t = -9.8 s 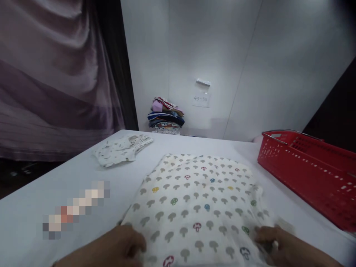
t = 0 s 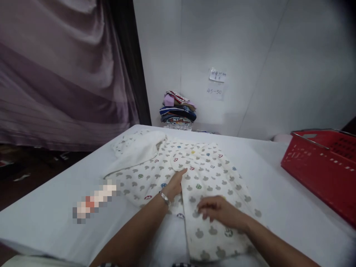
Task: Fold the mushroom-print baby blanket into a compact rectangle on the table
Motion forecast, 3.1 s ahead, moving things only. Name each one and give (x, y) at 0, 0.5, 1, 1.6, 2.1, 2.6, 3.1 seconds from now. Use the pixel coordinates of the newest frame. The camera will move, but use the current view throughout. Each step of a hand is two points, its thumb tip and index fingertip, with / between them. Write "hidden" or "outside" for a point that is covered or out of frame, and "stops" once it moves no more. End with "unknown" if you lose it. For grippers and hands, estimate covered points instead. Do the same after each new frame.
mushroom-print baby blanket: (192, 182) (180, 179) (182, 177) (180, 178) (181, 174) stops
left hand: (188, 168)/(192, 171) (194, 169)/(194, 163) unknown
right hand: (203, 215)/(198, 212) (184, 156)/(186, 153) (196, 155)/(196, 155) (201, 153)/(199, 155) (198, 153)/(196, 154) (198, 156)/(200, 156) (202, 150)/(204, 153)

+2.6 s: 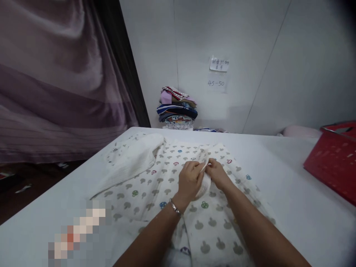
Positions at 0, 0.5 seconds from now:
right hand: (203, 166)/(205, 165) (208, 158)/(210, 162)

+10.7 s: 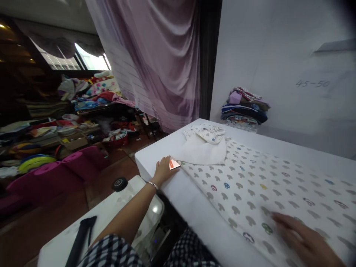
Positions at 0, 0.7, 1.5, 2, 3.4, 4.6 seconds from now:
mushroom-print baby blanket: (261, 189) (261, 189) (235, 165) (246, 172) (218, 167) (222, 166)
smartphone with lit screen: (174, 164) (163, 159) (158, 154) stops
left hand: (178, 169)/(172, 157) (163, 164)/(154, 152) (197, 165)/(195, 157) unknown
right hand: (266, 220)/(261, 211) (207, 189)/(204, 184) (205, 197)/(201, 188) (207, 192)/(198, 186) (223, 129)/(218, 127) (219, 137)/(220, 138)

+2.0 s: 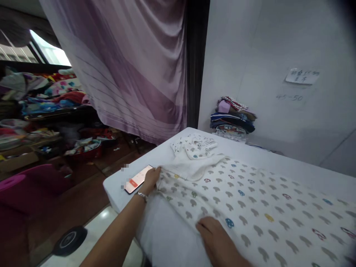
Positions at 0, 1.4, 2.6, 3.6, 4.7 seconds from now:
mushroom-print baby blanket: (250, 204) (216, 198) (220, 194) (213, 190) (220, 193)
right hand: (205, 237)/(194, 229) (217, 145)/(212, 143) (213, 153)/(214, 155) (201, 139)/(204, 137) (192, 173)/(195, 177)

